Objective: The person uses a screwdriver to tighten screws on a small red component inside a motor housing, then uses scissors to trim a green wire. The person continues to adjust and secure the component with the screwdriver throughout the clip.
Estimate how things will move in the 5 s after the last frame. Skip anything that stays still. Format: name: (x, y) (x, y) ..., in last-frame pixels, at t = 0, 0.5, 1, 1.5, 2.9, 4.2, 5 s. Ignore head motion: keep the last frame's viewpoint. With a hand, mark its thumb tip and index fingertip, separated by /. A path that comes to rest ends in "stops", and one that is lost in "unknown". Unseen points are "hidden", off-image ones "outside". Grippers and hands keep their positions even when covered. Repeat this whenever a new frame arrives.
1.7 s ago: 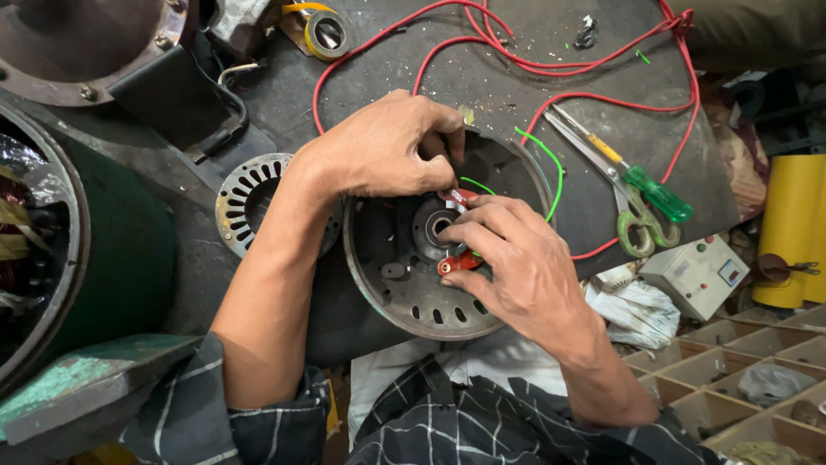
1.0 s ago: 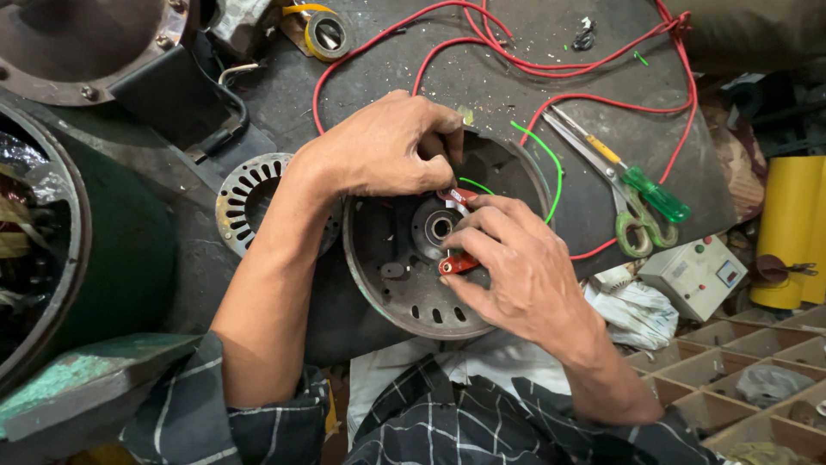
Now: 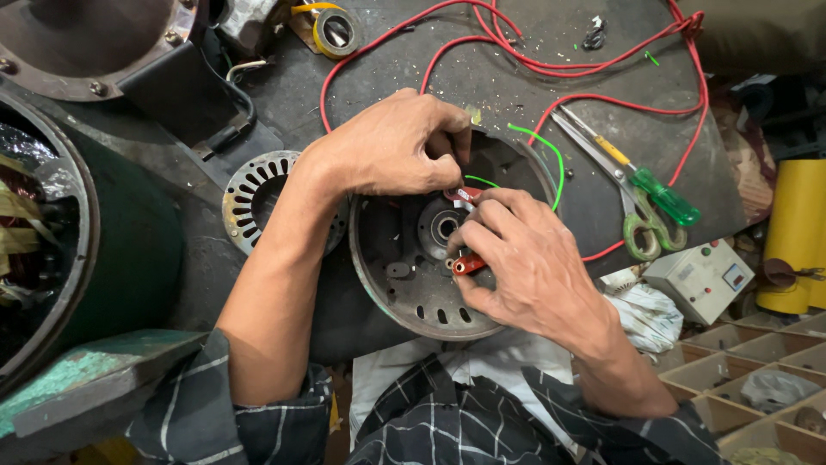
right hand: (465, 274)/(462, 247) (459, 278)/(457, 242) (456, 282)/(457, 243) (454, 282)/(455, 241) (452, 280)/(464, 240) (587, 178)/(587, 162) (467, 275)/(459, 245)

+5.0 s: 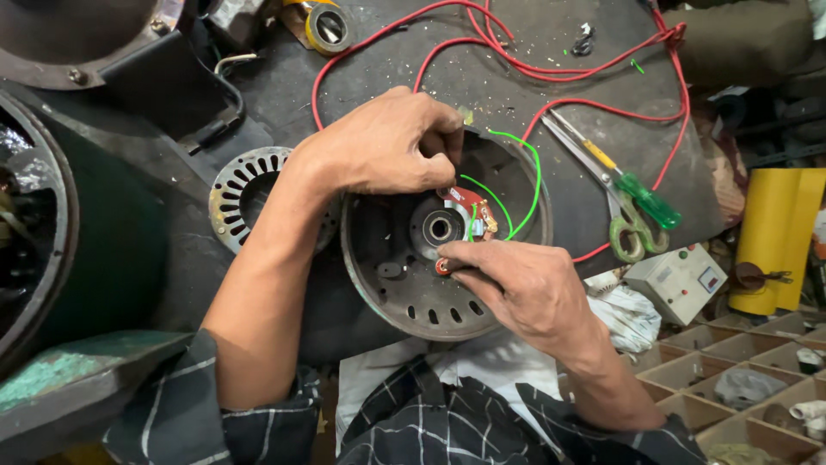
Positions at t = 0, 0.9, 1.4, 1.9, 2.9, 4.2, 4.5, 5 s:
right hand: (456, 278)/(448, 248) (455, 276)/(437, 231) (453, 276)/(429, 228) (449, 276)/(424, 227) (457, 276)/(422, 220) (460, 298)/(400, 245) (463, 288)/(409, 242) (472, 274)/(451, 235)

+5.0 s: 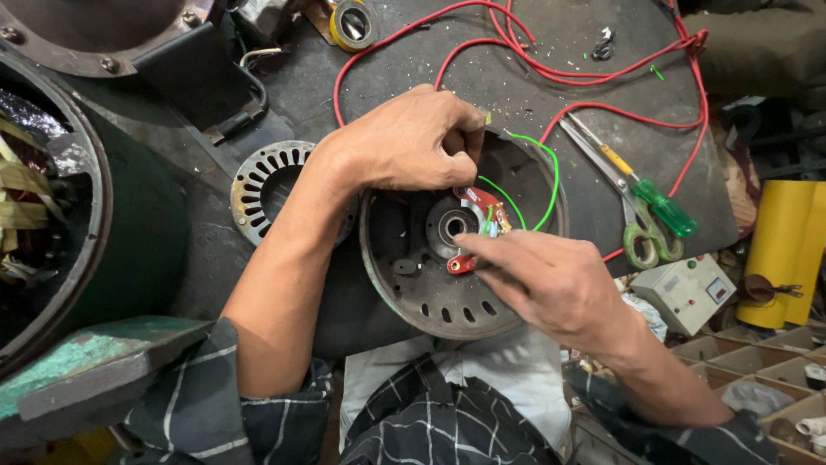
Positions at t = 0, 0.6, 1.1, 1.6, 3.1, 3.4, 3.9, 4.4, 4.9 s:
red switch plate with green wires: (492, 221) (494, 222) (494, 220) (495, 221) (495, 218) (493, 231) (495, 228) (498, 216) (502, 207)
small metal screw: hidden hidden hidden hidden (463, 254) (486, 235) (518, 209) (544, 188) (543, 187)
left hand: (460, 171)/(459, 159) (461, 171)/(460, 159) (461, 169)/(463, 159) (460, 170)/(459, 159) (461, 170)/(462, 159) (462, 170)/(463, 159) (461, 175)/(465, 159) (447, 173)/(455, 162) (433, 181)/(451, 172)
right hand: (482, 277)/(463, 237) (497, 286)/(474, 258) (476, 280)/(467, 250) (471, 276)/(462, 244) (469, 287)/(455, 268) (598, 205)/(595, 182) (562, 199)/(563, 182) (556, 201)/(558, 186) (551, 202)/(553, 185)

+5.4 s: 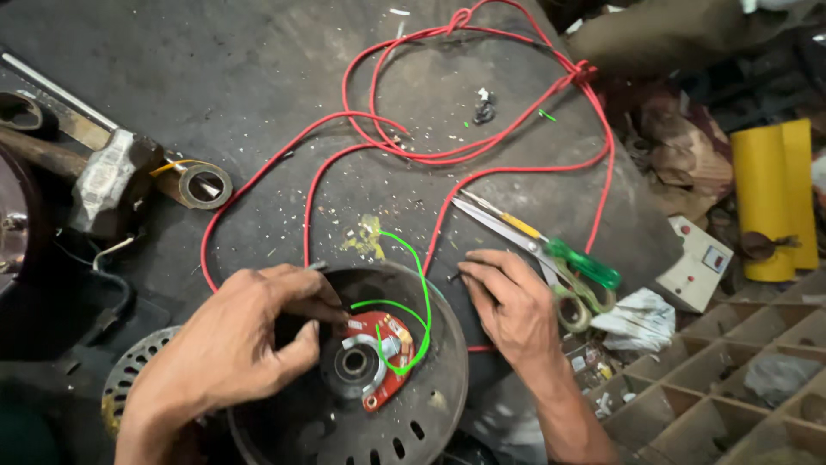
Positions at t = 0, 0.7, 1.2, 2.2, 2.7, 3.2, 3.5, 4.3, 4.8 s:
green-handled screwdriver with yellow sleeve: (543, 242) (543, 242) (569, 247) outside outside outside outside outside (601, 267)
left hand: (309, 339)/(334, 312) (314, 321)/(331, 301) (319, 316)/(330, 298) (317, 314)/(328, 296) (322, 320)/(326, 299) stops
right hand: (467, 280)/(465, 265) (524, 284)/(523, 257) (589, 268)/(611, 247) outside outside (377, 458)/(411, 407) outside/(399, 463) outside/(483, 457) (638, 298)/(654, 288)

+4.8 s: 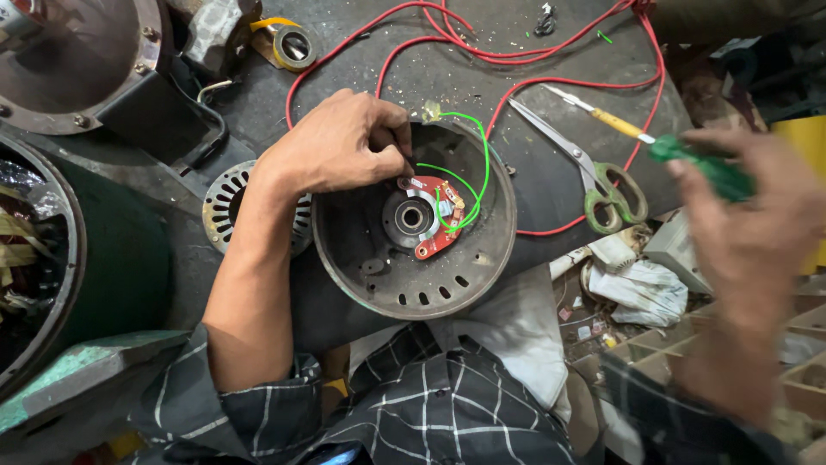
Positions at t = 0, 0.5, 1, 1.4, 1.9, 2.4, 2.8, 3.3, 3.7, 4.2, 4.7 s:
green-handled screwdriver with yellow sleeve: (649, 141) (577, 143) stops
small metal screw: (511, 171) (511, 171) (511, 171) (511, 171) (511, 171) (511, 171) hidden hidden hidden (518, 164) (501, 200)
left hand: (396, 162)/(396, 152) (396, 162)/(399, 154) (394, 161)/(397, 151) (394, 160)/(400, 152) (394, 160)/(399, 152) (391, 161)/(399, 154) (397, 165)/(408, 150) (409, 168)/(432, 120) (414, 180)/(454, 86) (409, 186)/(429, 99) (407, 183)/(429, 104)
right hand: (679, 174)/(695, 164) (473, 251)/(471, 211) (434, 256)/(428, 227) (434, 255)/(430, 227) (432, 252)/(426, 222) (549, 168)/(547, 146) (510, 174)/(509, 158) (510, 170)/(512, 156) (511, 168)/(511, 156) (524, 166)/(527, 151) (517, 204)/(503, 187)

